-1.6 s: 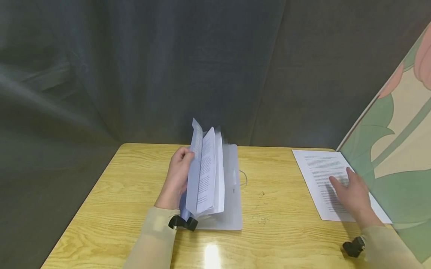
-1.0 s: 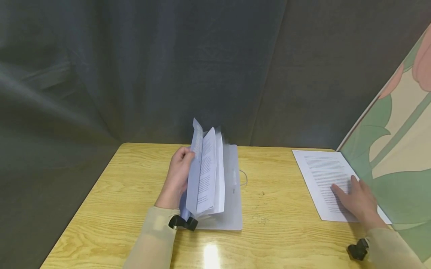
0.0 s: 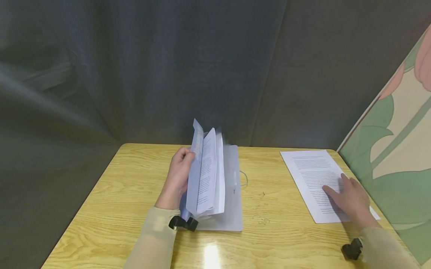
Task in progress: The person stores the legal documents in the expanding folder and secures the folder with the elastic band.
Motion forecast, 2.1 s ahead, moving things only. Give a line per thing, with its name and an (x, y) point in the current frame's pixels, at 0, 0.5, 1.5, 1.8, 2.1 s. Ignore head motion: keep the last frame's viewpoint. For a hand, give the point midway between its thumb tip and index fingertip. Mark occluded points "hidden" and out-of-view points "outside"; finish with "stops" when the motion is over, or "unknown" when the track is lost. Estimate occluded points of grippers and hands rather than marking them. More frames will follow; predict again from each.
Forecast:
white printed document: (322, 185) (322, 185) (318, 186) (315, 187) (313, 187)

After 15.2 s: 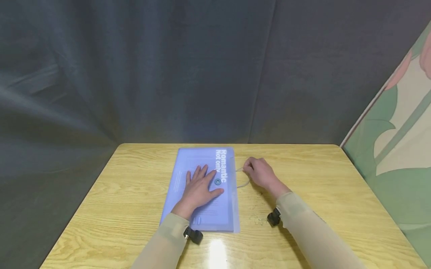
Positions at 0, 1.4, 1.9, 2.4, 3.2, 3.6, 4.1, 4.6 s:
thin elastic band loop: (246, 178) (232, 176) (224, 178) (220, 179) (219, 179) (218, 179) (221, 180) (225, 181)
right hand: (250, 169) (234, 175) (227, 179) (224, 181) (222, 183) (222, 183) (223, 182) (227, 182)

